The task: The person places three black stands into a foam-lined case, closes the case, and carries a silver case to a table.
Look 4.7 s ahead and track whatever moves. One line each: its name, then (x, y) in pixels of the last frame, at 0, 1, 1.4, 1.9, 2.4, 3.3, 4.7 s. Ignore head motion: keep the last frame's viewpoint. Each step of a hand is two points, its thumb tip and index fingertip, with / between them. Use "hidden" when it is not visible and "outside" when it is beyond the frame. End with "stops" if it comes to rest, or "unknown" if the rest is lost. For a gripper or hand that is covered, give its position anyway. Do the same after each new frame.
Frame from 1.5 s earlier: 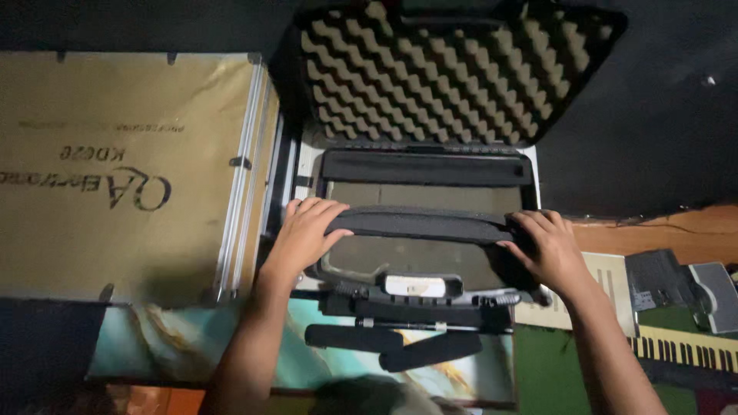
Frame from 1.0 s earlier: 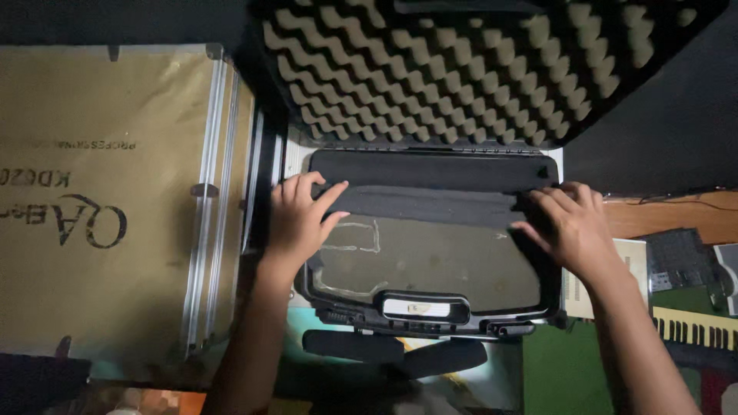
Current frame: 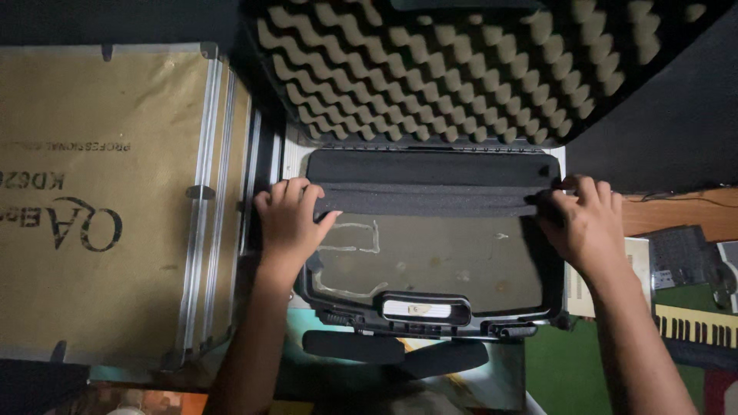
black slotted foam insert: (423, 328) (423, 328) (423, 328) (423, 328) (423, 328) (419, 306) (410, 331)
left hand: (337, 216)/(319, 194) (400, 245)/(395, 219) (374, 236)/(363, 224) (367, 274)/(361, 249) outside/(363, 406) (322, 307)/(308, 291) (317, 351)/(310, 311)
right hand: (542, 222)/(553, 196) (491, 237)/(504, 220) (494, 238)/(501, 217) (509, 275)/(527, 254) outside/(497, 399) (522, 314)/(540, 296) (523, 335)/(529, 321)

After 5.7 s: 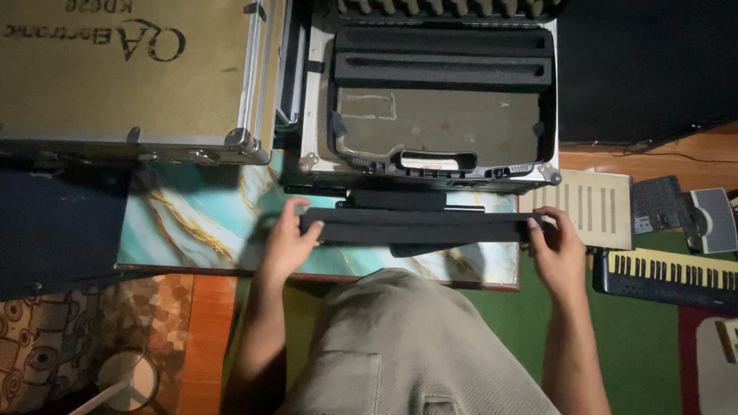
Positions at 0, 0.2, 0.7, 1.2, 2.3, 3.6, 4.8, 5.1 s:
black slotted foam insert: (420, 227) (423, 220) (430, 218) (440, 182) (441, 101) (437, 96) (440, 95) (441, 91)
left hand: (322, 222)/(309, 204) (318, 215)/(308, 203) (342, 244)/(328, 198) (339, 201)/(335, 163) (354, 129)/(350, 95) (366, 120)/(352, 91) (382, 130)/(368, 126) (334, 102)/(334, 99)
right hand: (530, 223)/(536, 212) (545, 233)/(541, 209) (523, 242)/(533, 201) (535, 208)/(550, 172) (528, 133)/(542, 107) (515, 139)/(536, 102) (497, 139)/(515, 128) (523, 127)/(530, 101)

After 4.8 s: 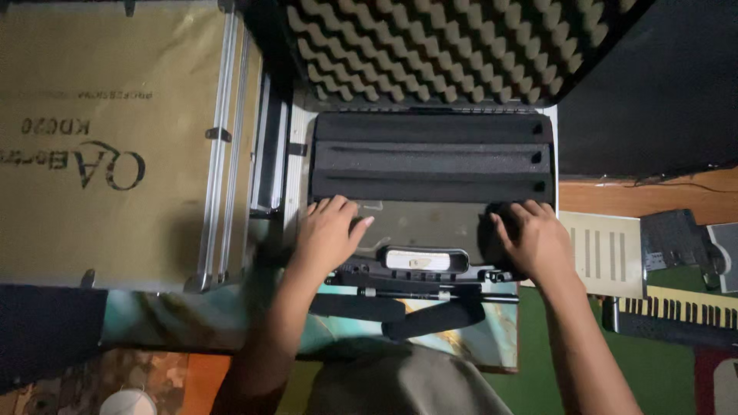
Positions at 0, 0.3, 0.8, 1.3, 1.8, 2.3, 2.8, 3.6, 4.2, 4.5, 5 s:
black foam microphone windscreen: (355, 308) (355, 308) (355, 308) (355, 308) (355, 308) (355, 308) (364, 300) (382, 324) (444, 360) (430, 340) (399, 258)
left hand: (370, 220)/(355, 213) (318, 193)/(318, 187) (344, 200)/(341, 175) (351, 294)/(348, 258) (345, 391)/(344, 364) (349, 347)/(347, 322) (352, 315)/(358, 287) (350, 348)/(351, 314) (399, 383)/(405, 346) (384, 359)/(384, 326) (359, 270)/(359, 242)
right hand: (496, 221)/(515, 208) (524, 213)/(531, 185) (517, 218)/(526, 183) (514, 302)/(519, 271) (462, 399)/(469, 368) (432, 361)/(435, 333) (399, 325)/(391, 293) (425, 350)/(421, 320) (500, 383)/(506, 357) (477, 368)/(485, 333) (441, 274)/(445, 248)

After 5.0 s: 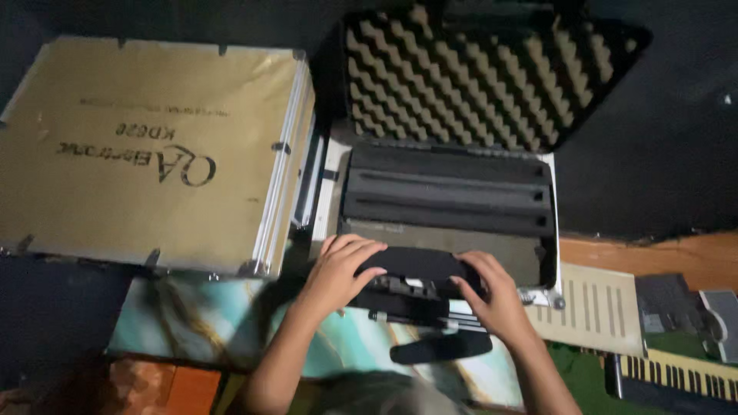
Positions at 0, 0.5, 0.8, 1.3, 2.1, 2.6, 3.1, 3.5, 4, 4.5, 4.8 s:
black foam microphone windscreen: (417, 264) (394, 230) (395, 230) (389, 227) (393, 228) stops
black foam microphone windscreen: (441, 348) (441, 348) (441, 348) (441, 348) (441, 348) (441, 348) (441, 348) (464, 332) (454, 323) (457, 336) (455, 329)
left hand: (383, 271)/(383, 246) (368, 240)/(368, 221) (369, 241)/(369, 223) (355, 234)/(348, 220) (357, 244)/(335, 220) (390, 355)/(382, 315) (444, 363)/(450, 333) (436, 348)/(449, 325) (420, 335)/(440, 314) (418, 355)/(424, 321) (409, 345)/(413, 311)
right hand: (455, 279)/(459, 256) (434, 248)/(440, 229) (438, 249)/(444, 231) (432, 246)/(439, 225) (434, 260)/(451, 225) (486, 351)/(501, 315) (516, 366)/(525, 341) (493, 346)/(493, 320) (486, 343)/(482, 315) (506, 357)/(506, 326) (495, 359)/(498, 317)

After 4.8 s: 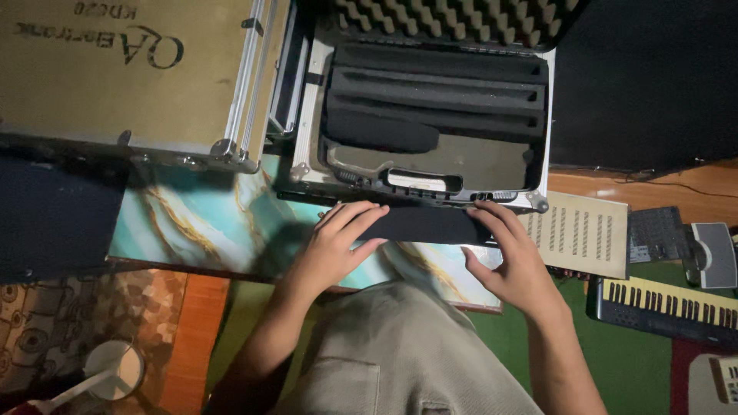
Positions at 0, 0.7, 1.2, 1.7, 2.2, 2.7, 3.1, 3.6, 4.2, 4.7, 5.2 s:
black foam microphone windscreen: (427, 225) (495, 166) (471, 154) (469, 156) (472, 147) (489, 150) stops
black foam microphone windscreen: (394, 215) (394, 215) (394, 215) (394, 215) (394, 215) (394, 215) (394, 215) (387, 221) (390, 218) (397, 246) (426, 215)
left hand: (383, 242)/(386, 208) (454, 172)/(457, 140) (431, 158)/(433, 133) (441, 164)/(428, 143) (438, 154)/(429, 134) (393, 210)/(389, 174) (360, 260)/(354, 225) (349, 232)/(351, 212) (356, 222)/(362, 204) (348, 258)/(354, 234) (386, 228)/(390, 199)
right hand: (466, 254)/(470, 213) (538, 190)/(549, 155) (515, 174)/(522, 143) (509, 183)/(519, 145) (488, 175)/(503, 149) (489, 198)/(505, 161) (475, 266)/(491, 229) (429, 245)/(433, 217) (429, 236)/(420, 212) (440, 276)/(445, 247) (476, 242)/(482, 210)

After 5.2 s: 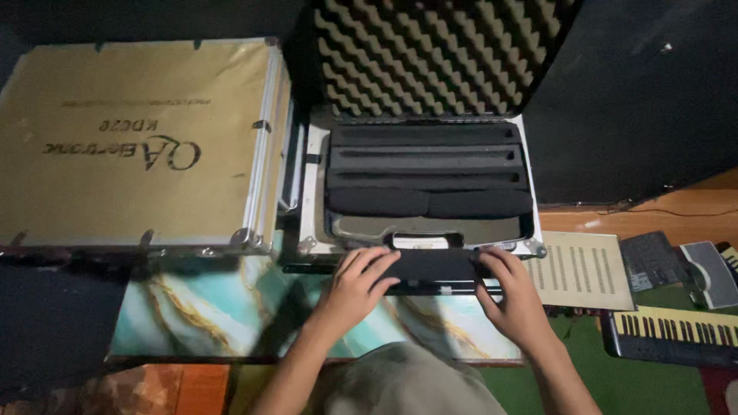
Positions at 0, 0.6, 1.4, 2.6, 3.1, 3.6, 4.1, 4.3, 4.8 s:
black foam microphone windscreen: (430, 265) (426, 219) (416, 218) (426, 211) stops
left hand: (394, 282)/(396, 254) (396, 223)/(395, 210) (394, 224)/(403, 211) (425, 216)/(415, 206) (403, 203)/(387, 170) (389, 198)/(378, 168) (385, 216)/(368, 176) (375, 243)/(352, 204) (367, 246)/(346, 211)
right hand: (479, 287)/(481, 256) (470, 234)/(470, 215) (450, 230)/(434, 206) (435, 222)/(437, 199) (436, 208)/(450, 176) (463, 201)/(477, 168) (479, 223)/(503, 186) (496, 230)/(525, 199) (488, 235)/(512, 207)

